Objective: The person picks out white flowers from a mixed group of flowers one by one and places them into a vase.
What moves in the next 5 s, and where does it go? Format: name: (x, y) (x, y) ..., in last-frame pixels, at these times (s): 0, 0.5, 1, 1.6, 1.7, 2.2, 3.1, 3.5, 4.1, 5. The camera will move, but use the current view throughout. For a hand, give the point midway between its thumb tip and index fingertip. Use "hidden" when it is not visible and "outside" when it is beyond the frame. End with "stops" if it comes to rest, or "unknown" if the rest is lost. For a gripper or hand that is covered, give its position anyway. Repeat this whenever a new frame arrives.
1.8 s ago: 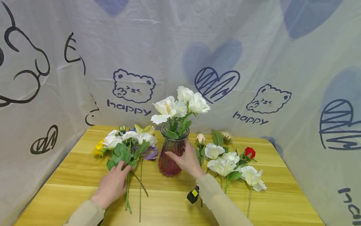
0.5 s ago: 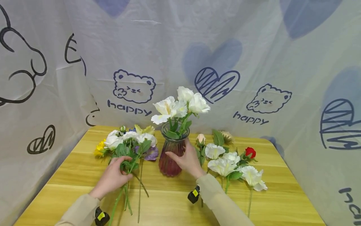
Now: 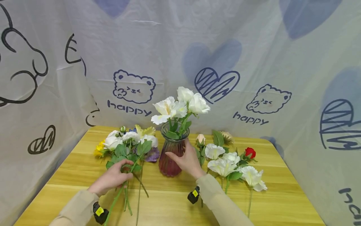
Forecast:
white rose with pointed leaves: (140, 154) (142, 155) (144, 155) (146, 155) (146, 154) (146, 152) (134, 128) (133, 108) (133, 74) (159, 68)
left hand: (136, 167) (135, 169) (132, 177) (142, 173) (143, 172) (142, 169) (138, 147) (139, 132) (146, 105) (163, 101)

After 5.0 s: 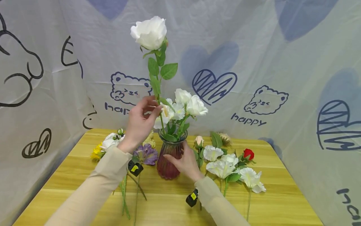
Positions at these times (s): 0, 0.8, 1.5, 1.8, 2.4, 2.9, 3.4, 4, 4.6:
white rose with pointed leaves: (156, 70) (166, 88) (173, 100) (177, 106) (178, 114) stops
left hand: (161, 104) (165, 114) (168, 123) (169, 126) (171, 124) (168, 124) (165, 126) (151, 126) (130, 138)

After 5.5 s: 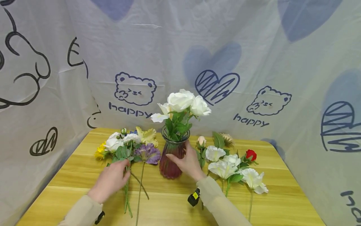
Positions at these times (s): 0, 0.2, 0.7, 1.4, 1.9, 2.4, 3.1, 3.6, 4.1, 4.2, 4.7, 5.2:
white peony spray with bud: (127, 152) (127, 152) (127, 152) (127, 151) (128, 150) (130, 150) (131, 148) (130, 146) (127, 143) (128, 141) (128, 134) (129, 124)
left hand: (132, 167) (133, 169) (134, 172) (136, 176) (134, 171) (134, 162) (138, 156) (137, 156) (135, 155) (135, 155) (136, 152) (136, 145)

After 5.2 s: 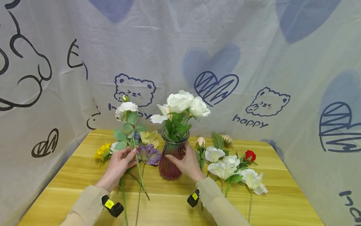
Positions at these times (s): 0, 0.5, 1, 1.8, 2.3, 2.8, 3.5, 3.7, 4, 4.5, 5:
white peony spray with bud: (129, 126) (130, 115) (134, 99) (149, 74) (148, 74) (153, 79) (156, 86) (157, 88) (165, 93) (161, 101) (160, 103)
left hand: (136, 146) (138, 139) (146, 127) (161, 106) (158, 103) (160, 107) (164, 114) (165, 112) (167, 119) (168, 124) (167, 118)

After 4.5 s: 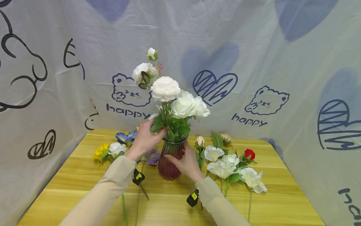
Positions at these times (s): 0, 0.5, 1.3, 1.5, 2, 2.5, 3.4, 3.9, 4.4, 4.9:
white peony spray with bud: (160, 100) (159, 103) (156, 112) (151, 112) (146, 116) (152, 106) (150, 109) stops
left hand: (167, 124) (166, 117) (167, 128) (167, 123) (160, 124) (163, 117) (148, 130) (124, 152) (121, 174) (128, 182)

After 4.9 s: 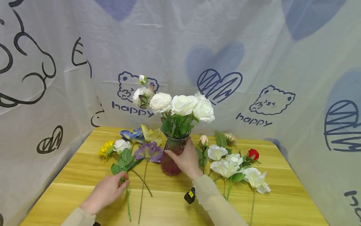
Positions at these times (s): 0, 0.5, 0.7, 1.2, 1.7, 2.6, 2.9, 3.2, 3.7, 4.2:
white rose with rounded leaves: (125, 161) (125, 161) (125, 161) (124, 159) (125, 159) (124, 156) (123, 153) (119, 146) (116, 126) (119, 107)
left hand: (131, 179) (134, 183) (135, 184) (134, 181) (131, 172) (131, 166) (130, 163) (130, 159) (131, 145) (136, 125)

